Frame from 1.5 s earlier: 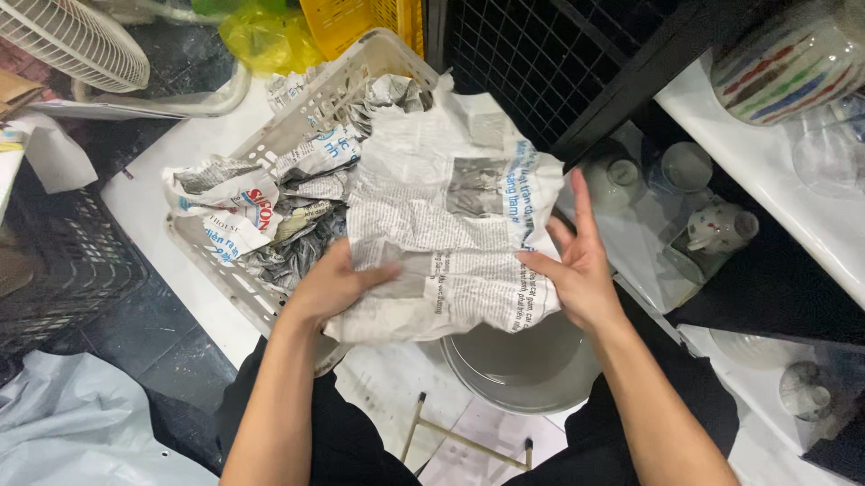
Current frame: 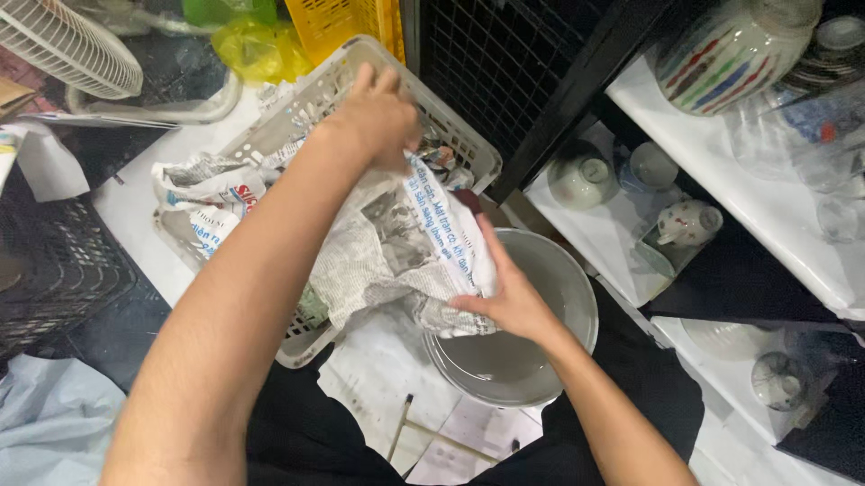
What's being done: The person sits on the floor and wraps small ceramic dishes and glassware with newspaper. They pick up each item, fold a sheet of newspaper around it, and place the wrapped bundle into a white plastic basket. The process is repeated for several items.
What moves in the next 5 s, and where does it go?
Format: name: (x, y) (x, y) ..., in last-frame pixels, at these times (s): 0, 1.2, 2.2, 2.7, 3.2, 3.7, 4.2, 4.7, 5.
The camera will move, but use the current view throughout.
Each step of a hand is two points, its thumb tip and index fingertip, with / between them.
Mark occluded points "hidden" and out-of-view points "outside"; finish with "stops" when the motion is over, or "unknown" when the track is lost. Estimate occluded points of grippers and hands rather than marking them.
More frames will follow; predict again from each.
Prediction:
newspaper sheet with blue headline: (399, 243) (413, 224) (401, 200) (405, 202) (383, 211) (388, 213) (387, 212) (374, 228) (371, 216)
small white ceramic bowl: (581, 180) (581, 180) (580, 185) (572, 222) (437, 269) (430, 278) (431, 285) (407, 295) (408, 285)
left hand: (402, 173)/(408, 154) (384, 302)/(391, 282) (372, 281)/(365, 242) (368, 269)/(362, 246) (357, 262)/(380, 263) (337, 251)/(383, 257) (403, 299)/(408, 272) (401, 283)/(417, 270) (399, 284)/(410, 265)
right hand: (454, 301)/(482, 215) (507, 234)/(526, 216) (554, 192)/(621, 177) (622, 235)/(586, 207) (451, 306)/(449, 236) (435, 328)/(434, 237) (427, 337)/(424, 245) (429, 315)/(454, 222) (461, 275)/(455, 264)

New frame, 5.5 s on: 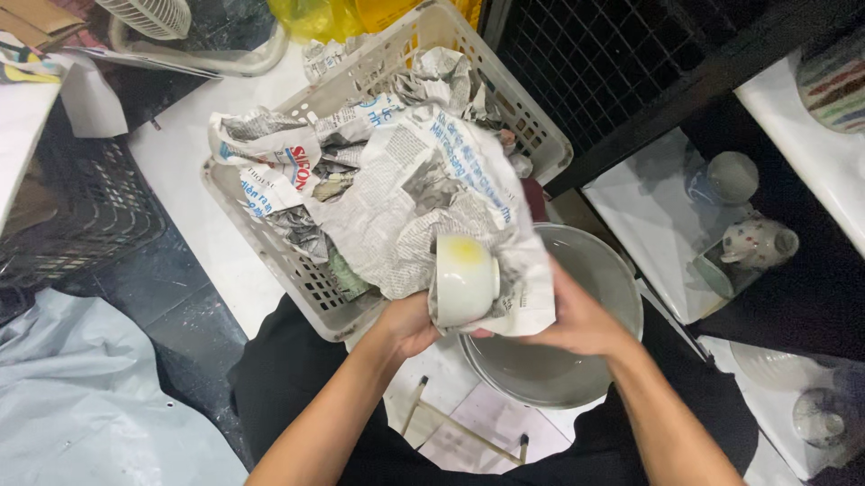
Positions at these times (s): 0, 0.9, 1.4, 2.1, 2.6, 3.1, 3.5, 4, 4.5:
newspaper sheet with blue headline: (439, 216) (443, 232) (436, 234) (467, 243) (465, 250) (465, 250) (480, 252) (488, 260) (495, 280)
small white ceramic bowl: (465, 279) (497, 308) (493, 317) (488, 325) (488, 320) hidden hidden hidden hidden
left hand: (457, 286)/(474, 277) (474, 303)/(481, 280) (480, 321)/(485, 286) (452, 301)/(457, 270) (482, 301)/(491, 279) (484, 294)/(496, 288) (478, 305)/(481, 273) (488, 316)/(493, 282) (485, 318)/(496, 296)
right hand: (511, 339)/(513, 249) (476, 360)/(500, 270) (466, 367)/(497, 278) (473, 374)/(482, 284) (471, 372)/(501, 280) (455, 359)/(487, 307) (466, 354)/(476, 310) (462, 358)/(497, 297) (540, 291)/(548, 249)

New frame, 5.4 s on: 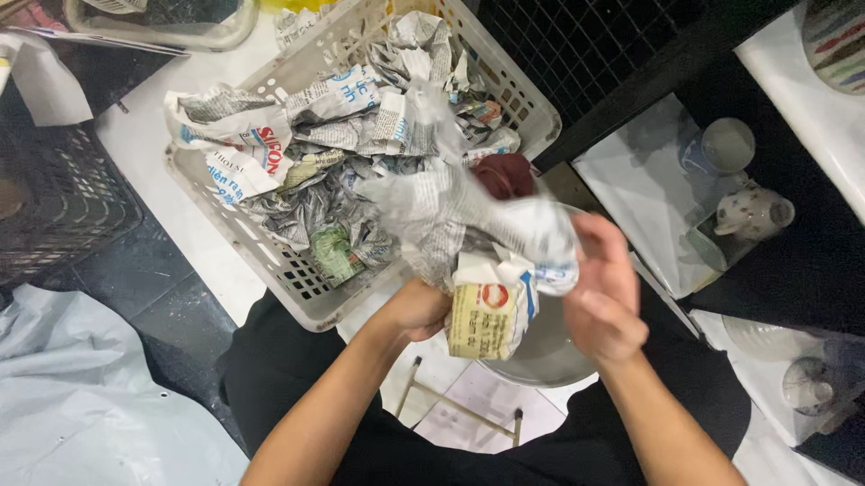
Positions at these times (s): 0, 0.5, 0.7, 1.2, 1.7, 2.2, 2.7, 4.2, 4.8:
newspaper sheet with blue headline: (480, 257) (492, 267) (503, 260) (515, 234) (526, 262) (479, 260) (474, 266) (487, 282) (501, 272)
left hand: (473, 286)/(486, 271) (482, 301)/(495, 273) (484, 298)/(495, 259) (465, 279)/(477, 218) (470, 292)/(486, 224) (479, 269)/(473, 231) (482, 266)/(484, 228) (477, 268)/(498, 236) (485, 270)/(497, 231)
right hand: (578, 304)/(582, 242) (477, 363)/(555, 223) (483, 348)/(558, 215) (504, 329)/(579, 188) (520, 354)/(586, 210) (482, 357)/(547, 214) (480, 354)/(510, 241) (476, 324)/(490, 260) (534, 306)/(524, 248)

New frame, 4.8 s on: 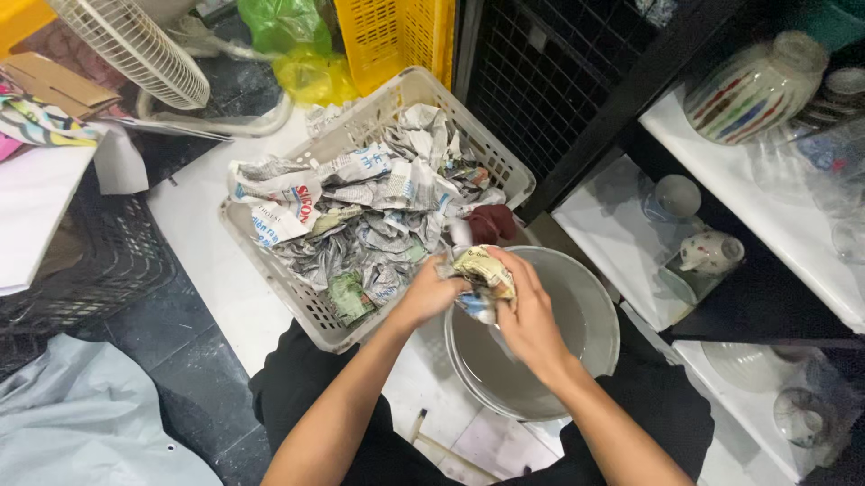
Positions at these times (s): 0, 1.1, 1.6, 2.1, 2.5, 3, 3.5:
newspaper sheet with blue headline: (480, 279) (480, 277) (477, 258) (406, 219) (400, 229) (403, 235) hidden
left hand: (469, 285)/(477, 252) (455, 283)/(480, 242) (445, 270)/(465, 230) (412, 252)/(401, 196) (410, 259)/(411, 202) (415, 272)/(419, 238) (414, 266)/(424, 229)
right hand: (505, 300)/(492, 250) (491, 291)/(493, 236) (478, 281)/(483, 223) (395, 227)/(402, 199) (390, 239)/(410, 217) (400, 238)/(398, 226) (400, 249)/(408, 252)

